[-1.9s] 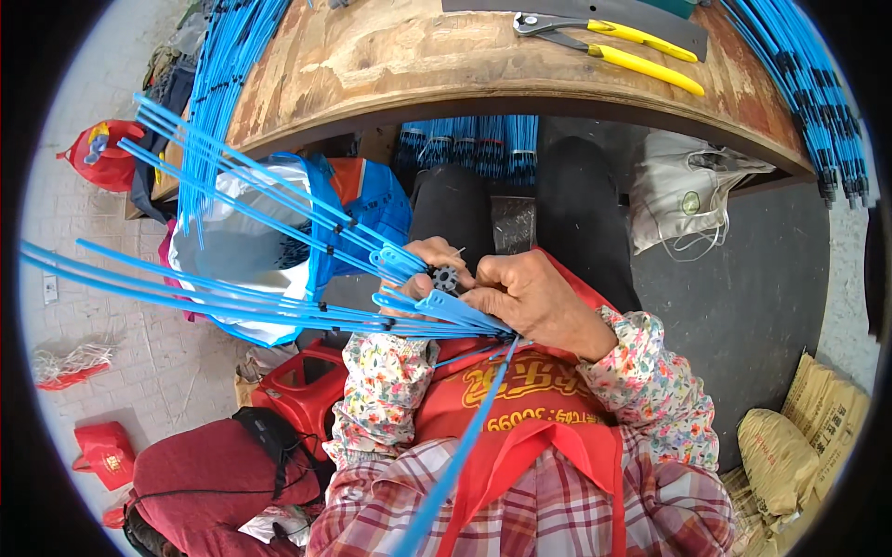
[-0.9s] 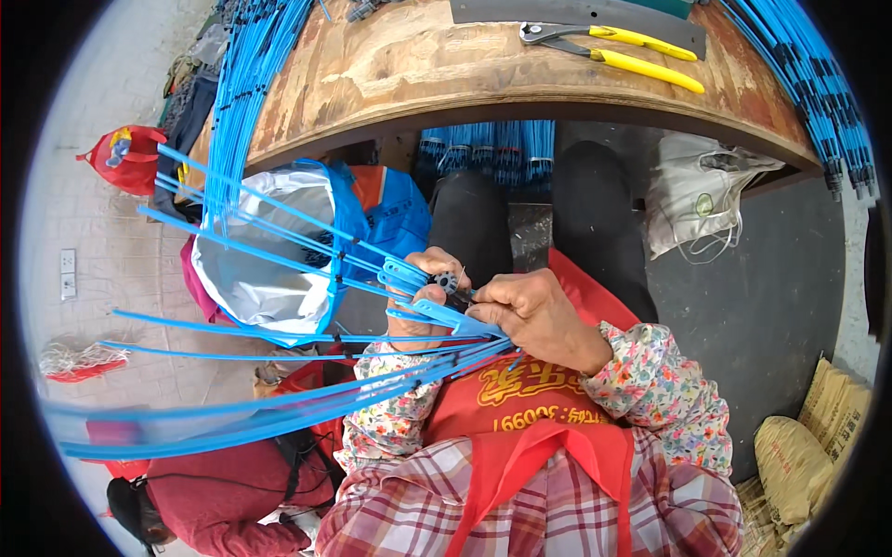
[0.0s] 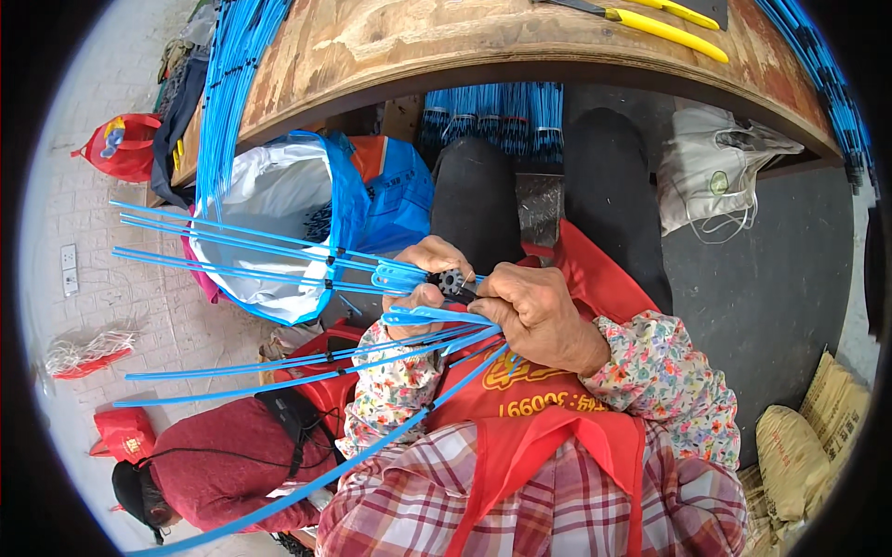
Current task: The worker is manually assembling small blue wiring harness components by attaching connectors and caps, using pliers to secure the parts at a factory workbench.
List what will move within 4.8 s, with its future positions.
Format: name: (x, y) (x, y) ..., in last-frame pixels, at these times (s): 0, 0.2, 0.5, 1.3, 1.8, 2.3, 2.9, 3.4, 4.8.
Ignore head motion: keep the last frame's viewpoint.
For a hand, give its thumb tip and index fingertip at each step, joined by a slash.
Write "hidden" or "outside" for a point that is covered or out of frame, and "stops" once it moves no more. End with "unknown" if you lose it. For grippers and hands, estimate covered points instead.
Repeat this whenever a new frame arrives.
blue rib assembly with gray hub: (418, 292) (421, 293) (422, 292) (467, 264) (494, 253) (511, 256) (530, 224) (573, 209) (638, 239)
left hand: (431, 290)/(447, 261) (435, 296)/(448, 265) (429, 297)/(445, 262) (499, 290)/(478, 198) (510, 266)/(489, 205) (529, 293)/(528, 201) (554, 258)/(520, 180) (544, 289)/(538, 218) (588, 274)/(598, 273)
right hand: (471, 308)/(493, 304) (473, 304)/(492, 301) (481, 301)/(499, 287) (501, 270)/(496, 250) (515, 267)/(507, 243) (533, 256)/(521, 246) (559, 264)/(558, 216) (573, 241)/(565, 207) (619, 270)/(617, 221)

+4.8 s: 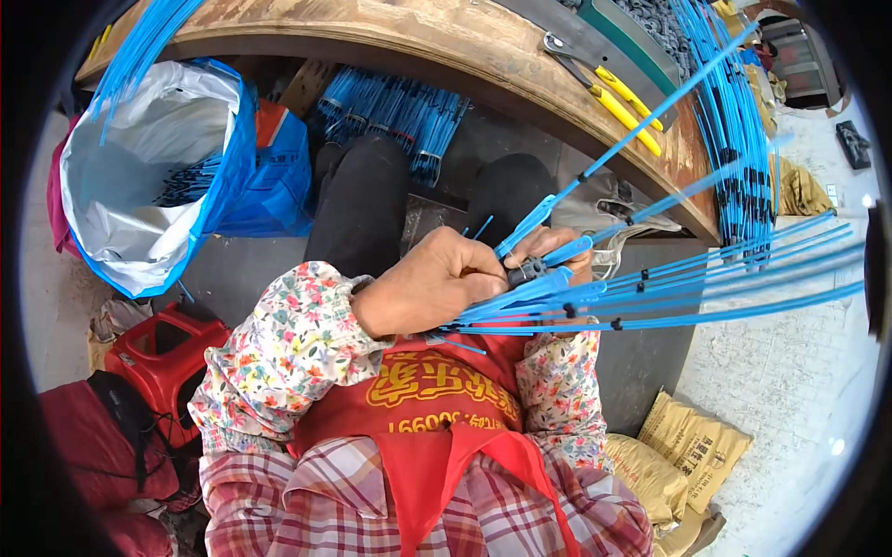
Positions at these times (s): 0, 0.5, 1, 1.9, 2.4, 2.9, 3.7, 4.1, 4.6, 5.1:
blue rib assembly with gray hub: (551, 269) (568, 309) (566, 304) (567, 186) (506, 166) (439, 159) (500, 232) (497, 240) (491, 224) (406, 157)
left hand: (497, 292)/(502, 293) (519, 330)/(505, 324) (513, 314)/(498, 313) (421, 189)/(412, 198) (489, 249)/(468, 183) (442, 211)/(438, 182) (489, 287)/(481, 263) (484, 289)/(473, 278) (489, 277)/(471, 253) (419, 192)/(426, 186)
right hand: (532, 291)/(535, 251) (551, 330)/(551, 292) (539, 329)/(546, 288) (530, 214)/(556, 182) (480, 200)/(502, 170) (459, 250)/(484, 178) (510, 278)/(500, 250) (494, 283)/(494, 265) (484, 261)/(503, 253) (493, 200)/(502, 185)

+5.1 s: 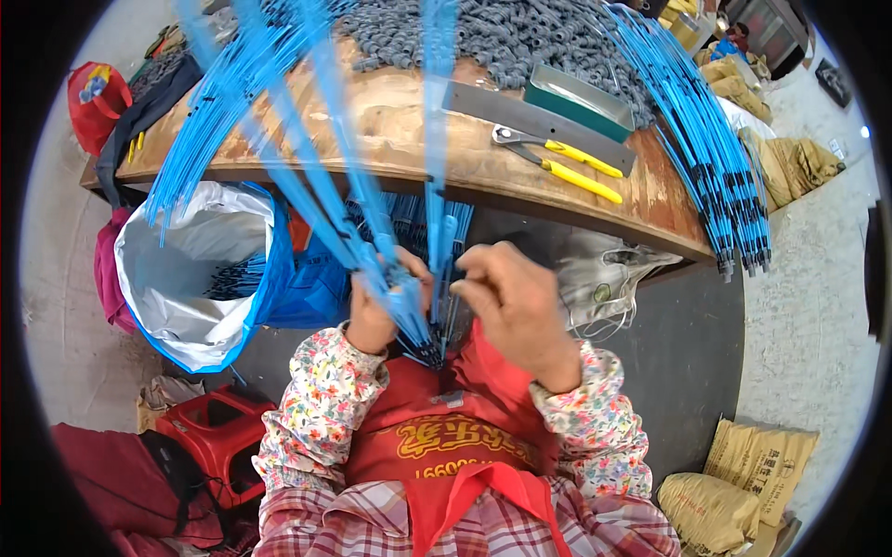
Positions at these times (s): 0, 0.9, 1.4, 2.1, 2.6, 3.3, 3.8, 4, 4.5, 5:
blue rib assembly with gray hub: (401, 258) (345, 289) (394, 289) (414, 300) (426, 303) (445, 305) (432, 305) (435, 299) (418, 303) (418, 312)
yellow-handled pliers: (553, 157) (558, 159) (514, 373) (465, 394) (497, 391) (520, 366) (500, 386) (518, 355) (483, 389) (492, 376)
left hand: (413, 283)/(422, 277) (343, 321)/(394, 305) (387, 328)/(440, 312) (410, 346)/(461, 324) (430, 368)/(467, 322) (464, 357)/(478, 318) (443, 357)/(470, 326) (458, 345)/(475, 313) (431, 352)/(462, 320) (435, 368)/(468, 312)
right hand: (468, 281)/(469, 269) (564, 175)/(579, 166) (520, 420)/(512, 417) (507, 400)/(456, 419) (530, 400)/(517, 421) (523, 395)/(548, 348) (520, 427)/(508, 400) (534, 416)/(529, 384) (514, 437)/(503, 405) (500, 406)/(536, 365)

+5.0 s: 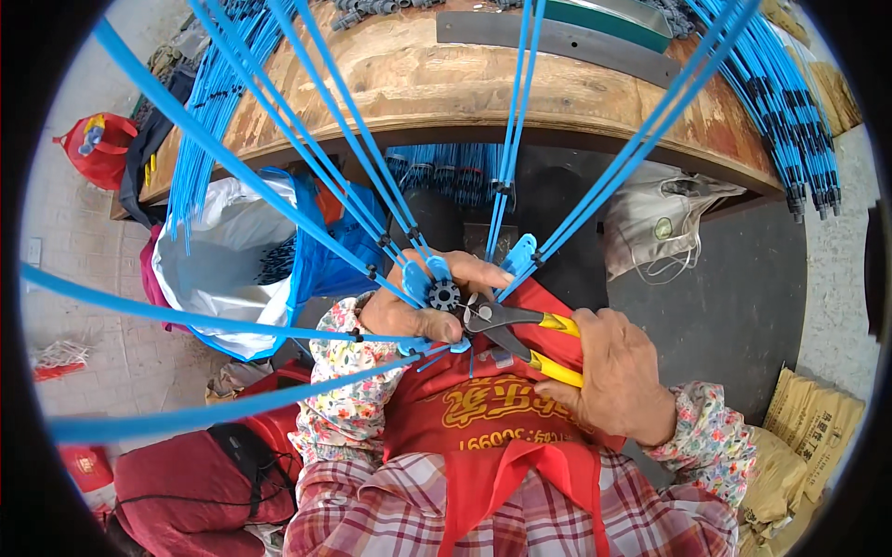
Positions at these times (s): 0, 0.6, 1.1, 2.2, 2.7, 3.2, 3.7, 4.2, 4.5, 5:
blue rib assembly with gray hub: (438, 283) (428, 285) (428, 280) (419, 289) (413, 297) (438, 297) (392, 223) (368, 220) (388, 196) (805, 73)
yellow-handled pliers: (538, 341) (525, 354) (525, 342) (500, 369) (511, 366) (548, 352) (550, 228) (597, 79) stops
left hand: (458, 349)/(501, 273) (433, 340)/(483, 287) (449, 331)/(481, 280) (425, 337)/(469, 291) (430, 356)/(457, 315) (472, 359)/(485, 324) (412, 223)/(414, 212) (365, 212)/(388, 204) (270, 198)/(333, 132) (392, 191)/(432, 172)
right hand: (547, 375)/(586, 329) (547, 421)/(547, 367) (533, 382)/(563, 321) (525, 394)/(519, 411) (529, 398)/(535, 400) (561, 403)/(585, 370) (553, 282)/(579, 260) (535, 192)/(564, 112) (493, 322)/(514, 219) (781, 90)/(812, 82)

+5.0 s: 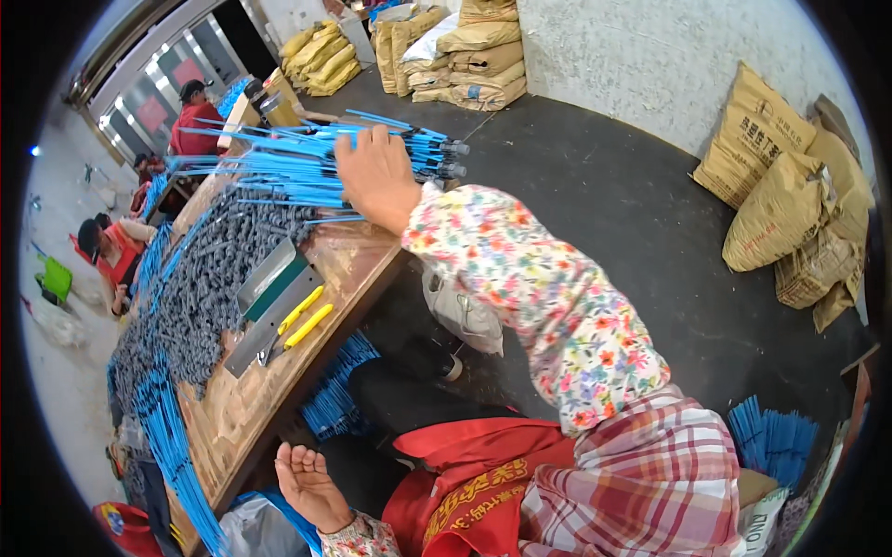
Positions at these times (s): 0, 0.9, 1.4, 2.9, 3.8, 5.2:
bunch of loose blue ribs with black joints: hidden hidden hidden hidden (200, 446) (197, 376)
left hand: (276, 465)/(285, 444) (303, 358)/(305, 343) (281, 408)/(282, 393) (310, 475)/(312, 465) (214, 529)/(208, 521) (216, 485)/(201, 477)
right hand: (350, 178)/(349, 139) (345, 216)/(372, 157) (402, 168)/(446, 137) (262, 452)/(266, 445) (169, 408)/(183, 402) (147, 351)/(154, 354)

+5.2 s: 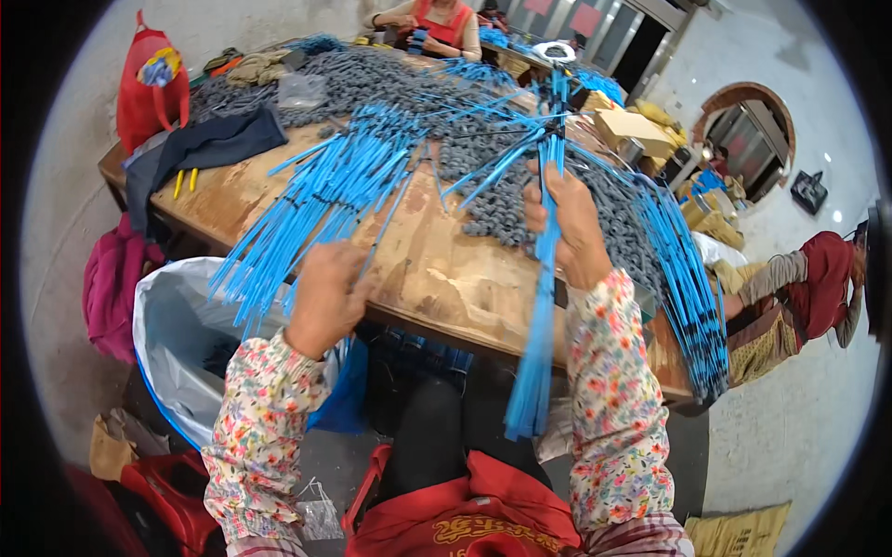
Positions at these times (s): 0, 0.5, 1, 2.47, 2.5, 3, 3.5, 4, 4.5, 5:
bunch of loose blue ribs with black joints: (546, 251) (505, 382) (508, 388) (544, 382) (544, 382) (556, 375) (575, 370) (614, 369) (565, 378) (604, 375)
left hand: (366, 280)/(363, 252) (472, 316)/(471, 300) (499, 323)/(494, 309) (493, 303)/(493, 291) (492, 302)/(492, 291) (484, 293)/(481, 280) (472, 295)/(464, 275) (504, 303)/(506, 284) (534, 287)/(525, 294) (430, 251)/(426, 259)
right hand: (550, 166)/(543, 175) (506, 407)/(495, 396) (497, 338)/(496, 341) (543, 321)/(538, 322) (546, 320)/(540, 323) (571, 314)/(560, 316) (595, 320)/(587, 304) (611, 326)/(604, 317) (574, 333)/(562, 326) (624, 306)/(619, 320)

